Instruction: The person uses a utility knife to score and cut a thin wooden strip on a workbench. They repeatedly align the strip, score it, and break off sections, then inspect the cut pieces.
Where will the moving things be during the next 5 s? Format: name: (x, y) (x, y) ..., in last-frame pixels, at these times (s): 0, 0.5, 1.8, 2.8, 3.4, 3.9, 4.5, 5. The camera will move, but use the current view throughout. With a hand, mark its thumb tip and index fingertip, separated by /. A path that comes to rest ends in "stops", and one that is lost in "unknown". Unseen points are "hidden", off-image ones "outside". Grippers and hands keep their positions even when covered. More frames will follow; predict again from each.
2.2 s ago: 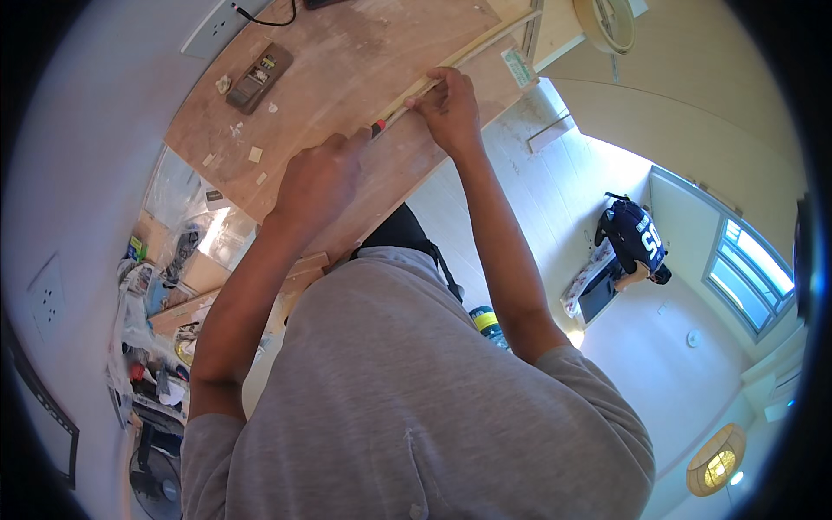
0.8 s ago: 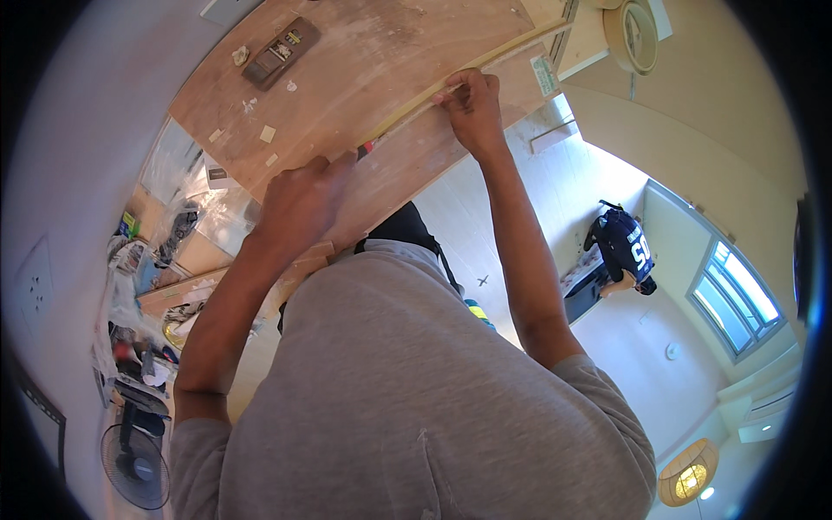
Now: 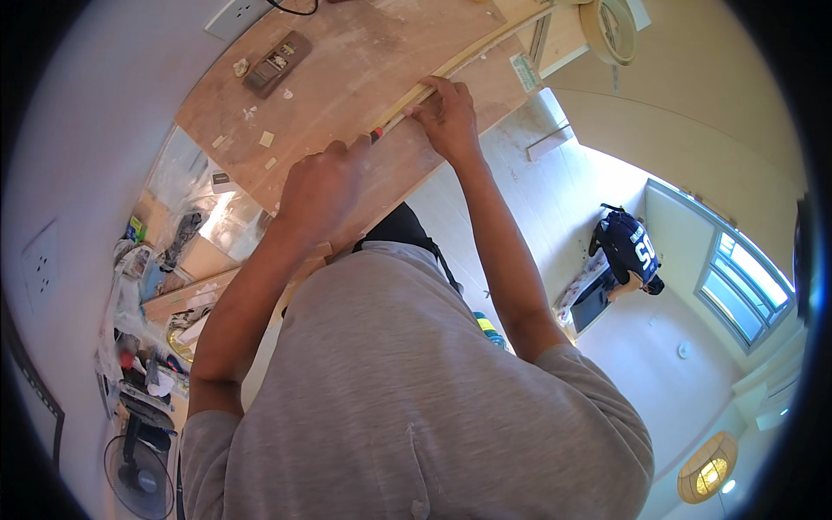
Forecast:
red and black utility knife: (372, 138) (371, 139) (343, 163) (326, 186) (364, 132) (307, 153) (421, 82) (458, 62)
long thin wooden strip: (419, 95) (412, 103) (409, 101) (396, 115) (418, 92) (393, 115) (399, 105) (436, 85)
left hand: (349, 169)/(358, 140) (350, 172)/(358, 143) (318, 195)/(328, 169) (306, 220)/(314, 188) (343, 166)/(350, 134) (302, 176)/(298, 145) (402, 105)/(411, 76) (439, 78)/(448, 57)
right hand: (407, 112)/(426, 82) (406, 112)/(423, 90) (390, 122)/(413, 89) (381, 130)/(399, 106) (441, 97)/(453, 78) (382, 139)/(378, 132) (490, 56)/(496, 50) (478, 61)/(481, 64)

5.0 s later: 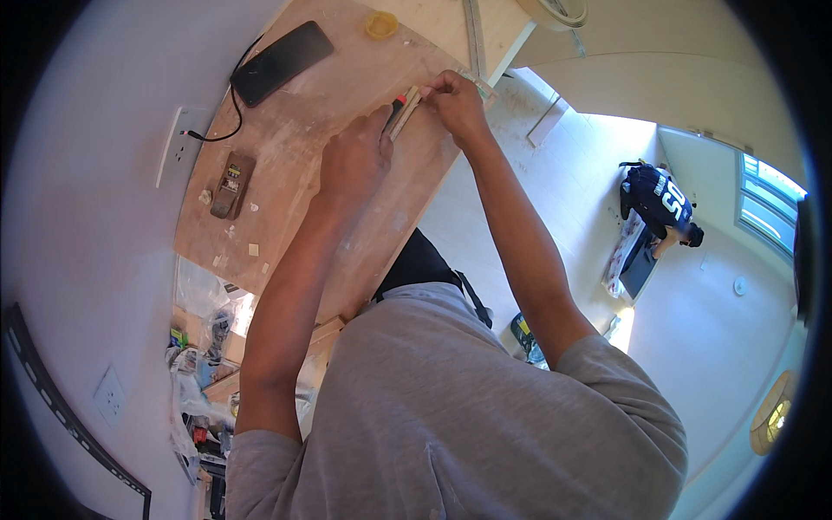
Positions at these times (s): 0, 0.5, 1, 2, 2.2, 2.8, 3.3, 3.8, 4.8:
red and black utility knife: (394, 112) (402, 107) (404, 103) (412, 109) (409, 110) (398, 127) (388, 147) (382, 158) (381, 159)
long thin wooden strip: (391, 133) (397, 128) (397, 126) (414, 106) (414, 103) (407, 114) (401, 128) (399, 143) (380, 156)
left hand: (381, 137)/(383, 110) (387, 133)/(390, 108) (383, 129)/(392, 106) (397, 143)/(401, 118) (393, 145)/(398, 121) (383, 163)/(385, 137) (374, 186)/(376, 157) (368, 201)/(372, 170) (373, 203)/(369, 169)
right hand: (422, 91)/(427, 93) (422, 91)/(428, 94) (419, 93)/(426, 93) (422, 100)/(427, 101) (421, 99)/(425, 100) (418, 99)/(422, 100) (410, 107)/(418, 95) (407, 117)/(423, 98) (397, 127)/(411, 93)

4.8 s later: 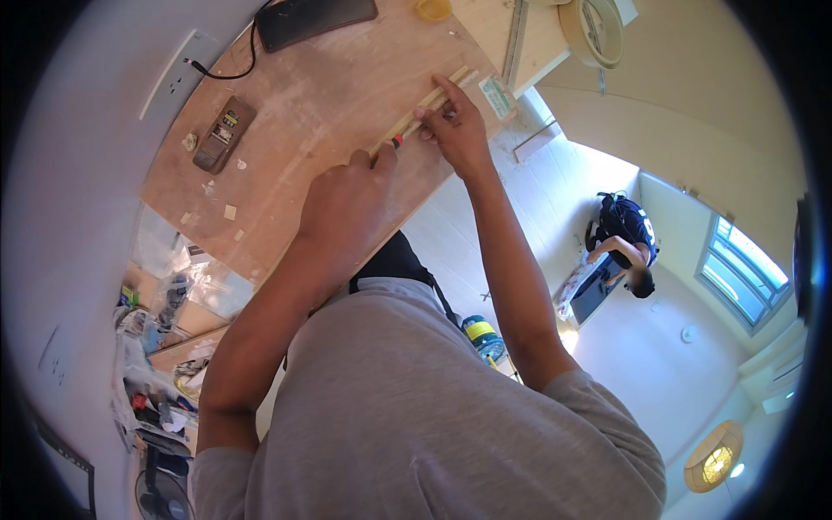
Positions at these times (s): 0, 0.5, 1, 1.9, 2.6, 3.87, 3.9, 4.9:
red and black utility knife: (394, 143) (371, 169) (373, 150) (343, 185) (347, 182) (340, 194) (333, 199) (309, 217)
long thin wooden strip: (386, 139) (367, 163) (384, 135) (363, 157) (366, 158) (365, 165) (364, 165) (358, 162)
left hand: (374, 188)/(379, 151) (351, 212)/(356, 174) (347, 196)/(358, 159) (317, 234)/(326, 197) (326, 232)/(334, 194) (314, 236)/(323, 205) (310, 240)/(319, 208) (291, 255)/(299, 224)
right hand: (414, 114)/(435, 83) (418, 110)/(430, 102) (435, 91)/(449, 77) (409, 115)/(421, 105) (384, 137)/(401, 126) stops

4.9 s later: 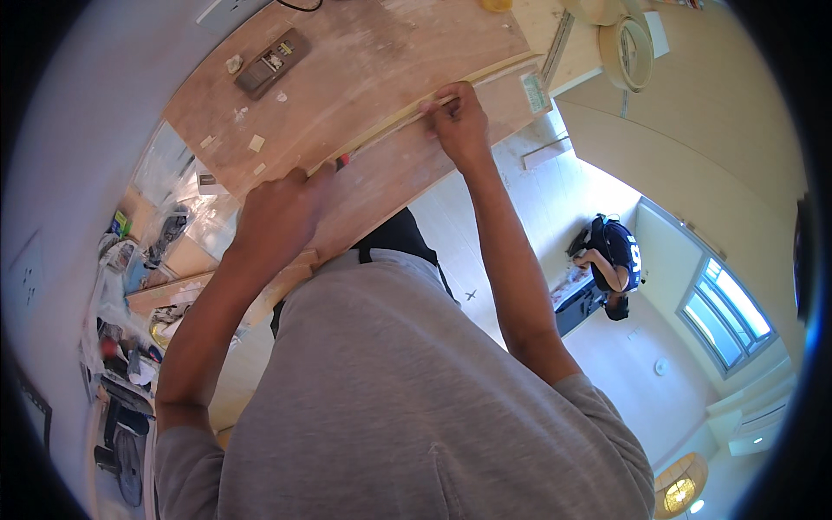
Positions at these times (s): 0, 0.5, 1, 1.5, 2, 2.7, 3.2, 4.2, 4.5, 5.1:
red and black utility knife: (339, 162) (391, 130) (365, 146) (355, 160) (373, 143) (329, 178) (298, 200) (268, 227) (260, 241) (266, 212)
long thin wooden strip: (391, 125) (402, 116) (393, 123) (397, 119) (406, 116) (394, 126) (392, 128) (383, 137) (382, 134) (422, 162)
left hand: (312, 198)/(327, 168) (357, 165)/(373, 133) (329, 184)/(346, 151) (323, 191)/(339, 159) (345, 177)/(359, 145) (307, 211)/(324, 174) (285, 228)/(297, 191) (259, 250)/(272, 215) (253, 252)/(266, 220) (275, 204)/(256, 158)
right hand: (421, 105)/(439, 98) (423, 103)/(438, 98) (422, 103)/(438, 98) (431, 97)/(447, 85) (405, 120)/(426, 103) (376, 134)/(397, 113) (382, 134)/(405, 122) (356, 156)/(379, 135) (355, 156)/(385, 134) (387, 192)/(398, 173)

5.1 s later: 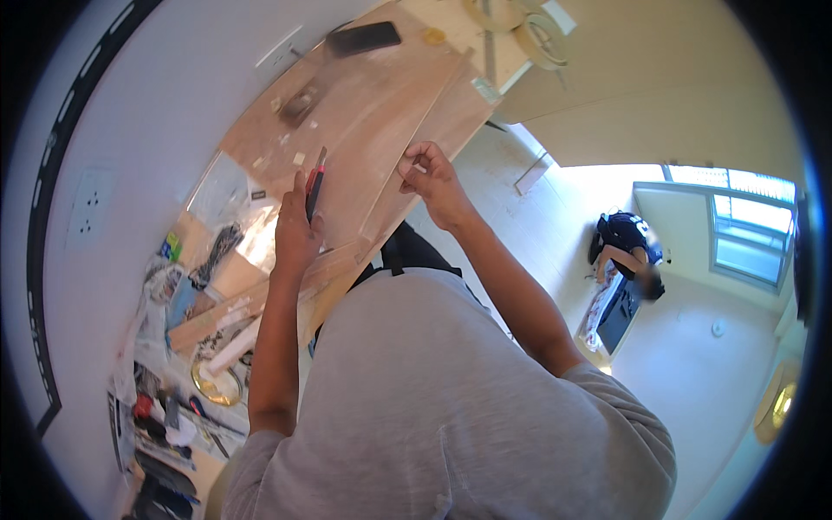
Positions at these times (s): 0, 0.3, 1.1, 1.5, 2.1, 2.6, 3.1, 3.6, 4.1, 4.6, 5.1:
red and black utility knife: (315, 186) (335, 172) (335, 181) stops
long thin wooden strip: (419, 139) (454, 120) (510, 107) (506, 53) (499, 58) (503, 45) (493, 59) (505, 46) (501, 54) (515, 68) (568, 93)
left hand: (314, 215)/(298, 170) (332, 198)/(322, 158) (334, 256)/(308, 236) (310, 244)/(276, 241) (292, 229)/(252, 230) (239, 213)/(235, 224) (272, 216)/(259, 217) (331, 267)/(300, 232) (326, 304)/(301, 266) (434, 174)/(420, 149) (516, 170)/(509, 155)
right hand: (401, 166)/(405, 156) (452, 165)/(452, 151) (516, 169)/(520, 162) (489, 104)/(496, 94) (484, 83)/(489, 73) (501, 49)/(507, 40) (480, 72)/(485, 63) (490, 72)/(494, 61) (493, 74)/(494, 66) (506, 104)/(512, 92) (547, 126)/(542, 110)

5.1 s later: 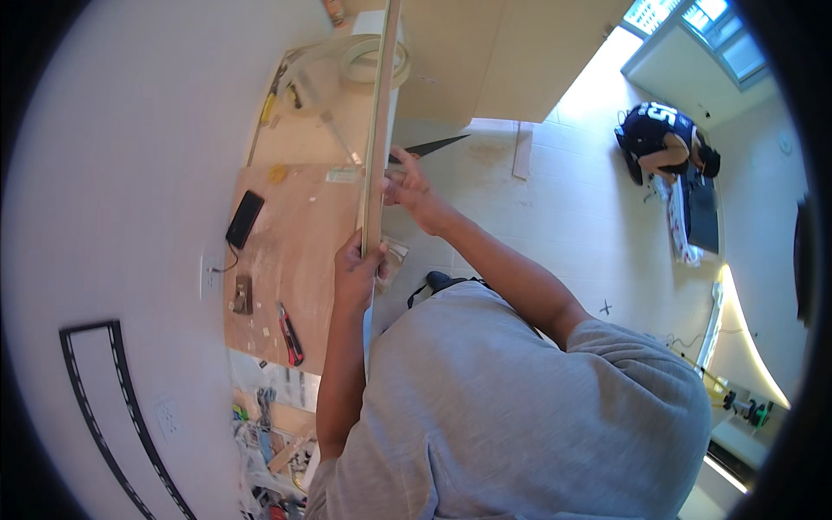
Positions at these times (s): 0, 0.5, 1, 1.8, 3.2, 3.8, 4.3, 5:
long thin wooden strip: (380, 123) (452, 158) (511, 212) (599, 242) (681, 181) (702, 181) (708, 178) (700, 175)
left hand: (388, 245)/(383, 229) (397, 294)/(404, 276) (425, 317)/(427, 293) (511, 275)/(517, 257) (655, 164)/(650, 173) (680, 169)/(674, 168) (696, 170)/(688, 171) (685, 163)/(678, 161)
right hand: (382, 180)/(383, 157) (487, 105)/(469, 106) (553, 186)/(543, 178) (664, 235)/(666, 220) (721, 205)/(714, 204) (724, 196)/(721, 194) (728, 187)/(724, 185) (720, 187)/(715, 184)

